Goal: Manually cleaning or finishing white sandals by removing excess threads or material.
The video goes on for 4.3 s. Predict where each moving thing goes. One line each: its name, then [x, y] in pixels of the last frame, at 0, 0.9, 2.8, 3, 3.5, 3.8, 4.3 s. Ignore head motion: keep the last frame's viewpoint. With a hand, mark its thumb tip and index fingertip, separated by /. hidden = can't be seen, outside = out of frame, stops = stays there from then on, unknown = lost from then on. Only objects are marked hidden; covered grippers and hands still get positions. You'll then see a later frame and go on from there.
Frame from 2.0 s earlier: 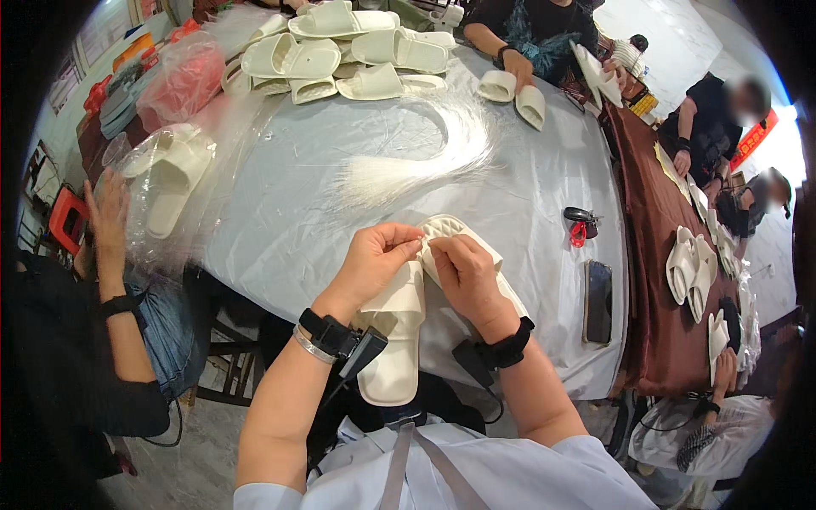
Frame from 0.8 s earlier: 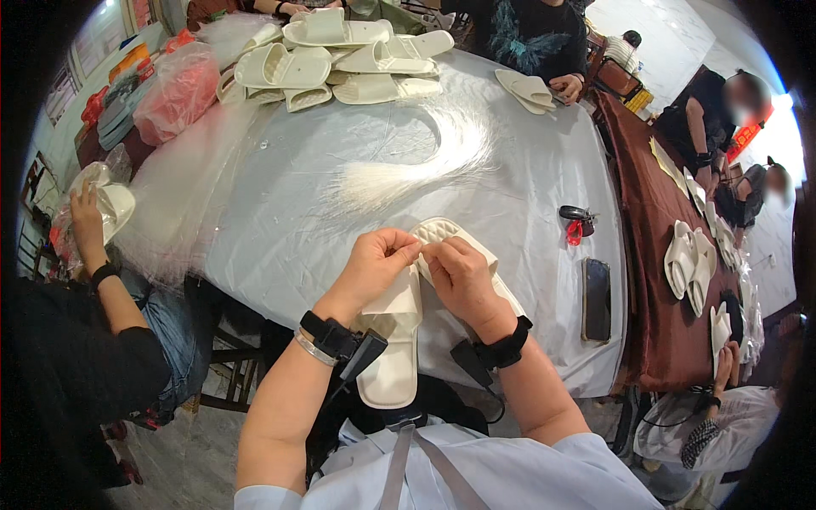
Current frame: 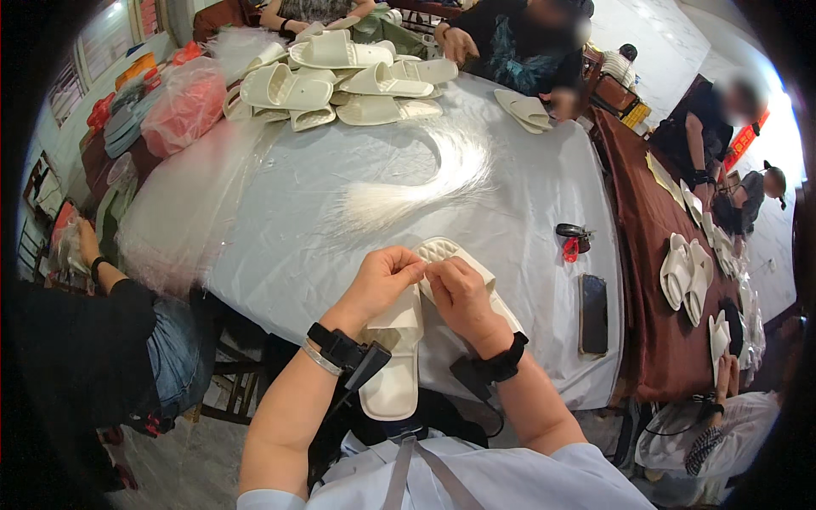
white slide sandal: [393, 344] [393, 344] [414, 361] [430, 373] [335, 137] [298, 160] [148, 268]
white slide sandal: [469, 291] [469, 291] [459, 316] [472, 313] [302, 86] [261, 148] [100, 296]
white slide sandal: [677, 261] [677, 261] [677, 261] [677, 261] [677, 261] [682, 258] [688, 248]
white slide sandal: [673, 282] [673, 282] [673, 282] [673, 282] [673, 282] [677, 277] [691, 266]
left hand: [423, 266]/[423, 270] [416, 258]/[417, 264] [430, 295]/[419, 265] [437, 302]/[433, 296] [238, 135]/[261, 136] [239, 176]/[250, 184] [328, 199]/[331, 196]
right hand: [430, 277]/[430, 274] [433, 273]/[431, 270] [464, 291]/[465, 276] [469, 292]/[474, 272] [597, 278]/[608, 267] [654, 299]/[666, 283] [694, 283]/[703, 271]

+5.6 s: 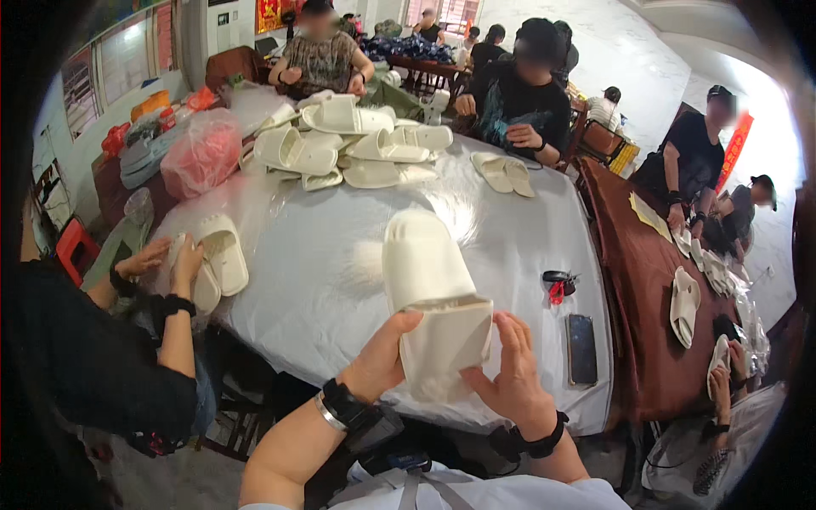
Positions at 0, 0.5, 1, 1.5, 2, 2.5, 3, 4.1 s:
white slide sandal: [426, 280] [392, 285] [389, 330] [401, 339] [420, 344] stops
white slide sandal: [445, 342] [420, 368] [444, 341] [464, 351] [485, 352] [475, 345] [464, 329] [464, 329]
thin white plastic thread: hidden hidden hidden hidden hidden hidden [292, 318] [395, 359]
left hand: [417, 311]/[450, 301] [377, 282]/[412, 286] [397, 345]/[400, 332] [398, 357]/[390, 327] [406, 351]/[400, 322] [393, 347]/[391, 323] [295, 325]/[290, 321] [387, 368]/[387, 367]
right hand: [463, 369]/[492, 314] [456, 401]/[446, 349] [501, 332]/[506, 304] [497, 346]/[513, 305] [492, 325]/[482, 308] [483, 337]/[475, 305] [444, 366]/[436, 337] [407, 370]/[397, 350]

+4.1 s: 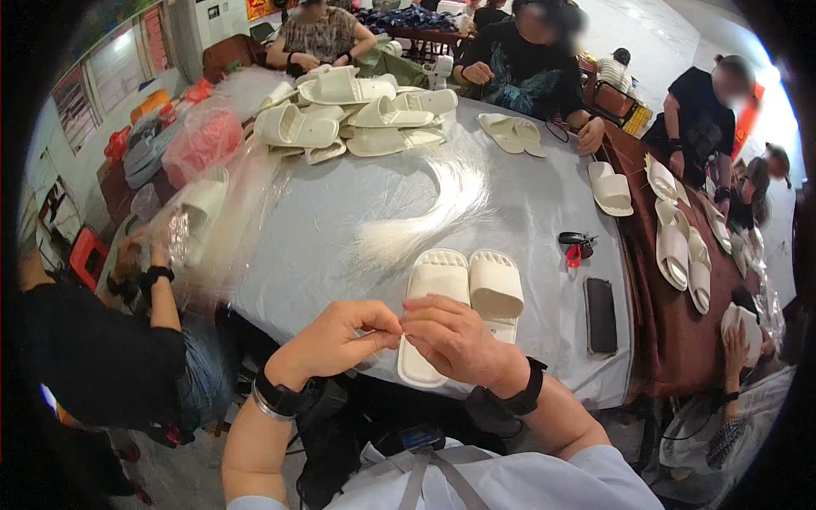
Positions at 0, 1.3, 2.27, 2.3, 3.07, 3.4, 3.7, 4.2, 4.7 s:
thin white plastic thread: [402, 330] [413, 392] hidden hidden hidden hidden hidden hidden hidden
left hand: [393, 341]/[393, 339] [376, 262]/[366, 248] [240, 470]/[234, 434] [243, 485]/[235, 454] [329, 509]/[346, 493] outside/[346, 493] outside/[348, 494] [342, 499]/[341, 488] [322, 453]/[313, 430]
right hand: [415, 342]/[403, 321] [425, 384]/[430, 377] [464, 353]/[463, 351] [463, 352]/[462, 350] [450, 337]/[451, 335] [447, 339]/[447, 336] [447, 340]/[448, 338] [468, 328]/[473, 329] [461, 343]/[463, 340]

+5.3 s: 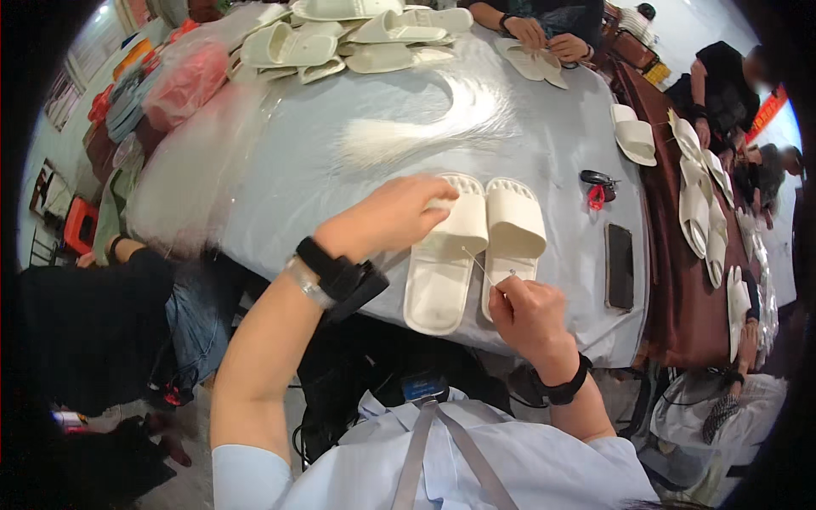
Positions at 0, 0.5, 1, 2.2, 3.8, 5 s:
white slide sandal: [445, 255] [440, 249] [440, 249] [445, 258] [454, 264] [466, 281]
thin white plastic thread: [479, 268] [517, 273] [548, 286] [495, 297] [437, 303] [520, 303]
left hand: [446, 216]/[451, 195] [395, 252]/[385, 237] [440, 279]/[434, 271] [446, 210]/[443, 191] [425, 229]/[428, 223] [484, 189]/[481, 180]
right hand: [497, 291]/[507, 299] [524, 288]/[531, 295] [552, 294]/[553, 292] [503, 316]/[503, 316] [447, 343]/[438, 328] [531, 311]/[539, 320]

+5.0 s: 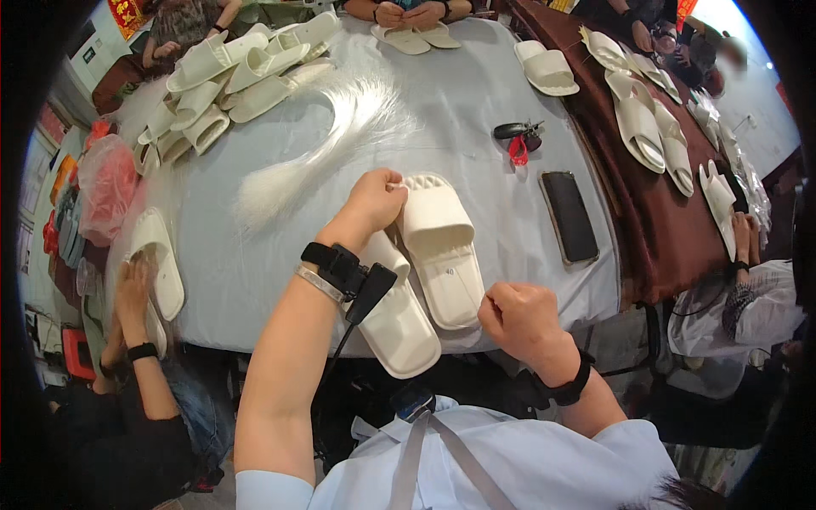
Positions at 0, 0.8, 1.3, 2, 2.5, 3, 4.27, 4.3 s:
thin white plastic thread: [469, 296] [430, 221] [383, 185] [382, 203] stops
left hand: [399, 188]/[396, 178] [411, 201]/[415, 202] [377, 180]/[364, 168] [374, 204]/[375, 214] [362, 202]/[369, 207] [373, 204]/[376, 209] stops
right hand: [484, 300]/[496, 307] [444, 244]/[453, 248] [415, 190]/[418, 180] [398, 214]/[389, 201] [395, 216]/[390, 212] stops

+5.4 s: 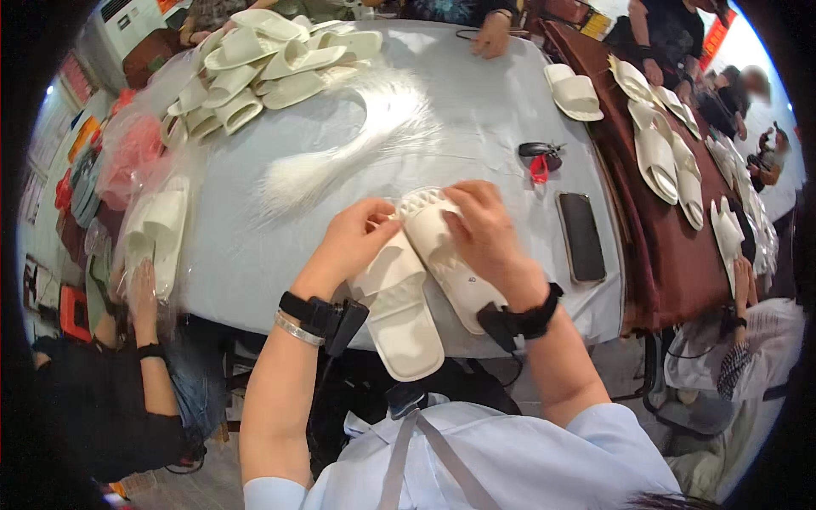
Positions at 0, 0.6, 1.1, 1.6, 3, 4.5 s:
white slide sandal: [396, 303] [387, 322] [255, 212] [238, 244] [227, 225] [227, 225]
white slide sandal: [451, 259] [441, 268] [186, 205] [197, 243] [189, 248] [189, 248]
white slide sandal: [651, 140] [651, 140] [651, 140] [651, 140] [385, 191] [479, 238]
white slide sandal: [657, 170] [657, 170] [657, 170] [657, 170] [389, 264] [375, 327]
left hand: [395, 219]/[386, 212] [414, 242]/[402, 236] [197, 239]/[211, 232] [198, 305]/[204, 299] [402, 282]/[409, 266] [335, 213]/[316, 189]
right hand: [448, 216]/[446, 193] [471, 248]/[474, 225] [480, 237]/[484, 215] [604, 181]/[615, 171] [425, 337]/[411, 305] [493, 233]/[492, 206]

